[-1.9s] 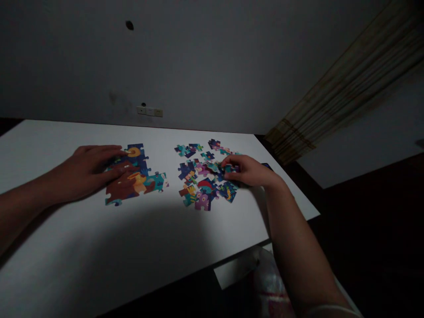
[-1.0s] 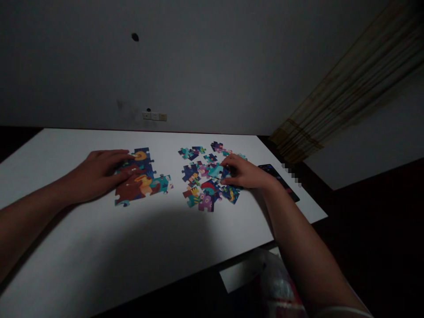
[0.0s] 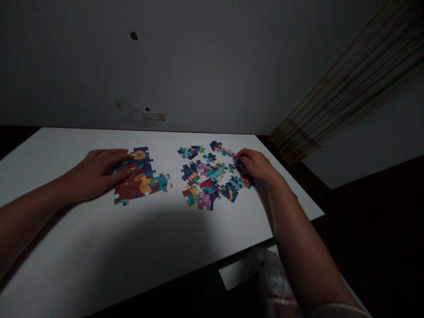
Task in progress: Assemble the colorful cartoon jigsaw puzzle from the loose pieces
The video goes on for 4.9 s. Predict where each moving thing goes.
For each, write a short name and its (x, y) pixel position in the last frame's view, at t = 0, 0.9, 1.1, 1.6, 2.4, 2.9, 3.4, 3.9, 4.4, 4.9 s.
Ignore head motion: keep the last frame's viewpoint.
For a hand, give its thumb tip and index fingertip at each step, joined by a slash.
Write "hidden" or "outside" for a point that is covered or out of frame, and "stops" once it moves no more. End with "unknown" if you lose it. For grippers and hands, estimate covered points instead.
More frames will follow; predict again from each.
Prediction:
red and teal arc puzzle piece: (209, 186) (209, 186) (209, 186) (217, 179) (230, 159) (228, 162) (228, 162) (228, 162) hidden hidden
navy puzzle piece with yellow streaks: (229, 192) (229, 192) (229, 192) (229, 192) (229, 192) (231, 189) (239, 155) hidden hidden hidden
right hand: (240, 158)/(235, 159) (212, 190)/(207, 173) (213, 202)/(202, 181) (214, 183)/(219, 179) (225, 161)/(226, 159) (231, 199)/(227, 184) (230, 156)/(230, 153) (230, 159)/(227, 158) (229, 161)/(226, 161) (228, 162)/(225, 162)

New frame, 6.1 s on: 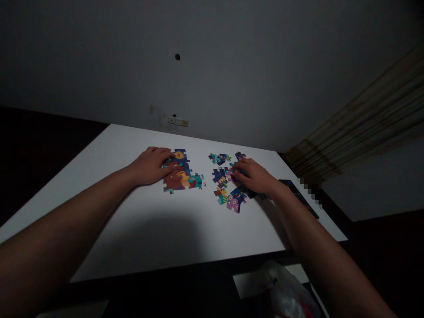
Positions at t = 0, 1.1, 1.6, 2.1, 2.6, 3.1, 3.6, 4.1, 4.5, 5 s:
teal and navy patterned puzzle piece: hidden (226, 173) (229, 164) (215, 176) (212, 180) (213, 182) stops
right hand: (234, 175)/(232, 176) (227, 179)/(223, 173) (231, 168)/(231, 162) (216, 179)/(215, 169) (214, 185)/(214, 174) (213, 185)/(211, 177) stops

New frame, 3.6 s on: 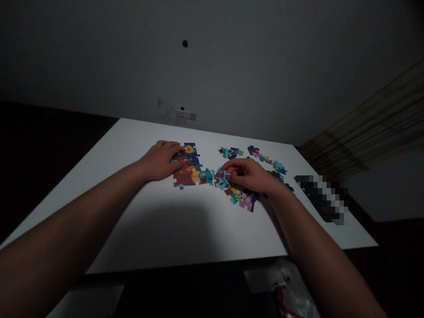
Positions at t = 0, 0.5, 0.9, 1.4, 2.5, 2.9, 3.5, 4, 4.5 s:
teal and navy patterned puzzle piece: (223, 178) (222, 179) (222, 179) (221, 179) (245, 160) (236, 166) stops
right hand: (224, 181)/(221, 173) (223, 182)/(220, 174) (224, 182)/(220, 174) (225, 183)/(220, 173) (248, 158)/(249, 158) (265, 151)/(260, 150) (274, 156)/(266, 154) (253, 168)/(258, 167) (251, 169)/(254, 164)

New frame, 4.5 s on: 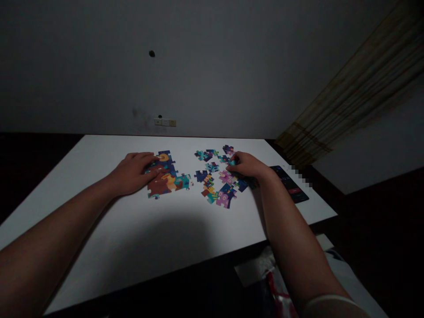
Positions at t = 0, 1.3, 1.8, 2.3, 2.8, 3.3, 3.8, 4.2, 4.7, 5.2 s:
yellow, teal and brown puzzle piece: (209, 194) (210, 196) (207, 203) (177, 203) (174, 207) (177, 195) stops
left hand: (161, 170)/(160, 161) (161, 170)/(161, 161) (163, 172)/(163, 158) (169, 179)/(164, 158) stops
right hand: (228, 168)/(230, 163) (212, 206)/(212, 192) (216, 207)/(206, 198) (182, 209)/(177, 201) (179, 213)/(172, 207) (181, 202)/(176, 191) (180, 206)/(171, 195) stops

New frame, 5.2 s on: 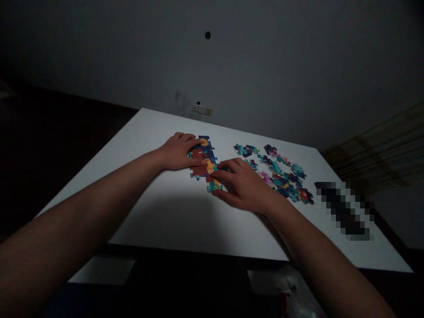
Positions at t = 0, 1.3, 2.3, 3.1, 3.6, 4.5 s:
right hand: (213, 191)/(207, 178) (216, 191)/(205, 183) (211, 196)/(206, 185) (218, 192)/(204, 184) (218, 189)/(206, 182) (237, 174)/(224, 170)

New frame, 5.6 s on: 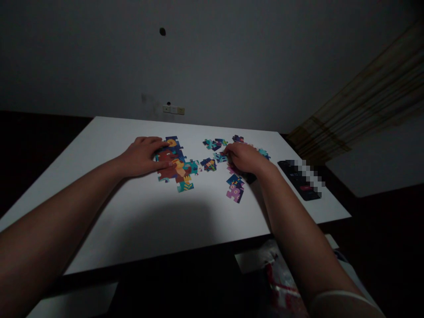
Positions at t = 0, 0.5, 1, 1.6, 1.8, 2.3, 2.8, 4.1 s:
teal and navy patterned puzzle piece: (220, 157) (220, 157) (219, 157) (220, 157) (220, 157) (240, 129) (213, 147) (222, 160)
right hand: (231, 156)/(223, 155) (225, 157)/(219, 151) (221, 162)/(218, 157) (219, 162)/(214, 155) (219, 162)/(214, 156) (235, 126)/(238, 117) (218, 139)/(213, 133) (232, 141)/(230, 142)

